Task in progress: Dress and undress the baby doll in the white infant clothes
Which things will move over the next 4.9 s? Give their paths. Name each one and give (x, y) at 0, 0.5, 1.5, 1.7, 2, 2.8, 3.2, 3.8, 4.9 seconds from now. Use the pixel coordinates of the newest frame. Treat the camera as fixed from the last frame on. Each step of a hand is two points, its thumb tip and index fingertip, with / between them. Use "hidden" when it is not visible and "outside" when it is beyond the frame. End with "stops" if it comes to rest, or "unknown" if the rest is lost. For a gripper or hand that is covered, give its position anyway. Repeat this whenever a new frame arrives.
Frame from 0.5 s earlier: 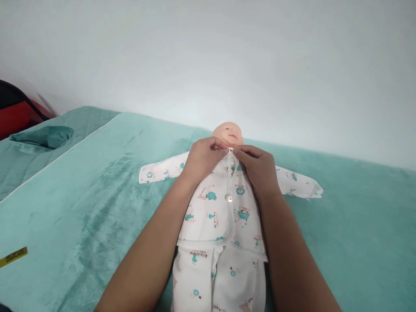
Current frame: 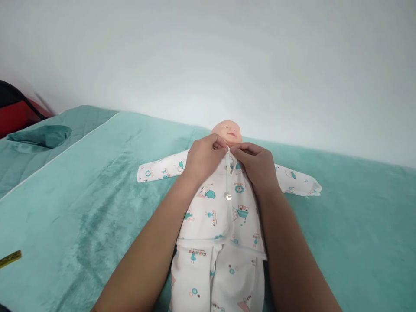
left hand: (226, 149)/(226, 150) (228, 149)/(226, 146) (228, 151)/(230, 150) (230, 151)/(231, 149) (225, 152)/(229, 146) (230, 151)/(230, 154) (226, 150)/(227, 154) (225, 147)/(225, 149) (224, 169)/(225, 176)
right hand: (233, 150)/(230, 152) (230, 153)/(227, 156) (234, 155)/(231, 152) (233, 154)/(231, 153) (233, 156)/(229, 152) (231, 153)/(230, 154) (232, 154)/(230, 152) (233, 148)/(236, 149) (232, 173)/(245, 184)

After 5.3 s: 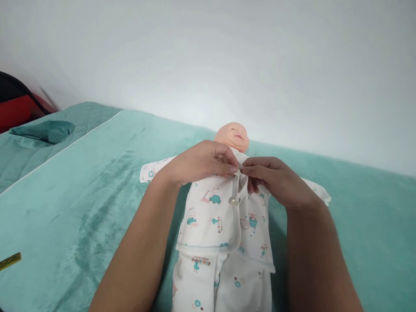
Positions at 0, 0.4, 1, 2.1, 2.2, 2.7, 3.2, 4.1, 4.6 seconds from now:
left hand: (238, 170)/(239, 173) (240, 171)/(239, 173) (239, 171)/(236, 173) (232, 175)/(232, 168) (232, 174)/(232, 167) (234, 173)/(237, 169) (230, 183)/(226, 186) (229, 211)/(224, 208) (235, 212)/(232, 210)
right hand: (240, 169)/(246, 183) (242, 169)/(245, 184) (237, 179)/(239, 179) (236, 182)/(245, 177) (236, 181)/(245, 176) (238, 177)/(248, 179) (236, 186)/(241, 190) (233, 208)/(239, 217) (233, 205)/(249, 225)

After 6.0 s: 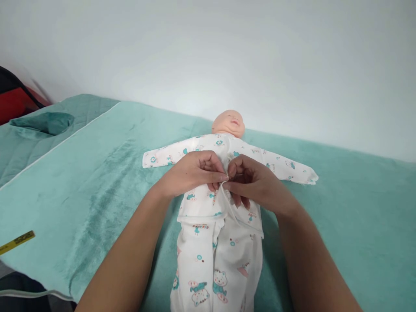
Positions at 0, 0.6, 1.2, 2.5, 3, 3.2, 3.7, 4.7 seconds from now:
white printed infant pants: (217, 267) (217, 267) (217, 267) (217, 267) (217, 267) (217, 267) (216, 258) (212, 270)
left hand: (229, 179)/(221, 177) (212, 183)/(218, 173) (220, 179)/(223, 171) (189, 197)/(190, 195) (175, 229)/(179, 227) (169, 240)/(173, 239) outside outside
right hand: (223, 185)/(231, 178) (224, 183)/(228, 177) (226, 179)/(231, 175) (246, 223)/(246, 223) (259, 244)/(256, 240) (268, 281)/(263, 268) outside outside

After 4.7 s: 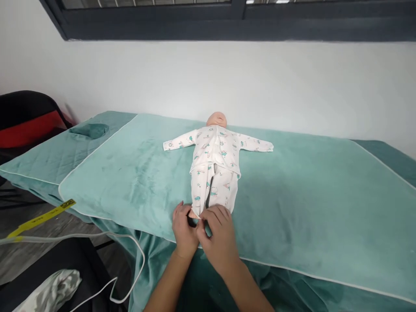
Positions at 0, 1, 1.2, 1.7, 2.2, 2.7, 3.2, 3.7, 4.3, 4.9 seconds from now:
left hand: (198, 216)/(195, 209) (199, 215)/(196, 211) (199, 217)/(196, 213) (196, 215)/(195, 214) (197, 220)/(199, 215) (220, 214)/(225, 208) (221, 214)/(227, 211) (215, 217)/(221, 215) (218, 217)/(225, 208) (216, 220)/(222, 213)
right hand: (204, 221)/(200, 222) (210, 217)/(203, 212) (210, 216)/(205, 216) (208, 222)/(202, 223) (223, 219)/(223, 210) (228, 216)/(225, 215) (233, 223)/(230, 223) (226, 234)/(225, 236) (228, 234)/(228, 235) (224, 232)/(220, 234)

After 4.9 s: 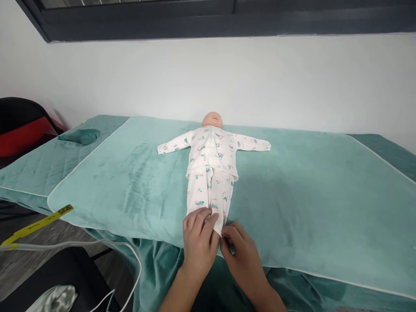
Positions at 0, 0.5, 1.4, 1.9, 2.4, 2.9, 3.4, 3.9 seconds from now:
baby doll: (212, 120) (212, 120) (212, 120) (213, 119) (213, 119) (212, 118) (213, 118) (219, 111)
white printed infant shirt: (213, 150) (213, 150) (214, 148) (212, 151) (211, 151) (209, 150) (212, 150) (217, 139)
white printed infant pants: (209, 193) (211, 199) (211, 199) (210, 203) (210, 204) (210, 201) (210, 201) (212, 183)
left hand: (214, 227)/(220, 219) (205, 185)/(199, 169) (212, 149)/(210, 140) (194, 146)/(194, 146) (187, 150)/(188, 150) (184, 149)/(183, 149) (189, 147)/(190, 148) (200, 136)/(201, 134)
right hand: (224, 239)/(219, 241) (234, 197)/(236, 194) (226, 145)/(229, 135) (230, 147)/(229, 145) (232, 150)/(230, 146) (213, 148)/(208, 144) (233, 143)/(232, 147) (232, 139)/(231, 143)

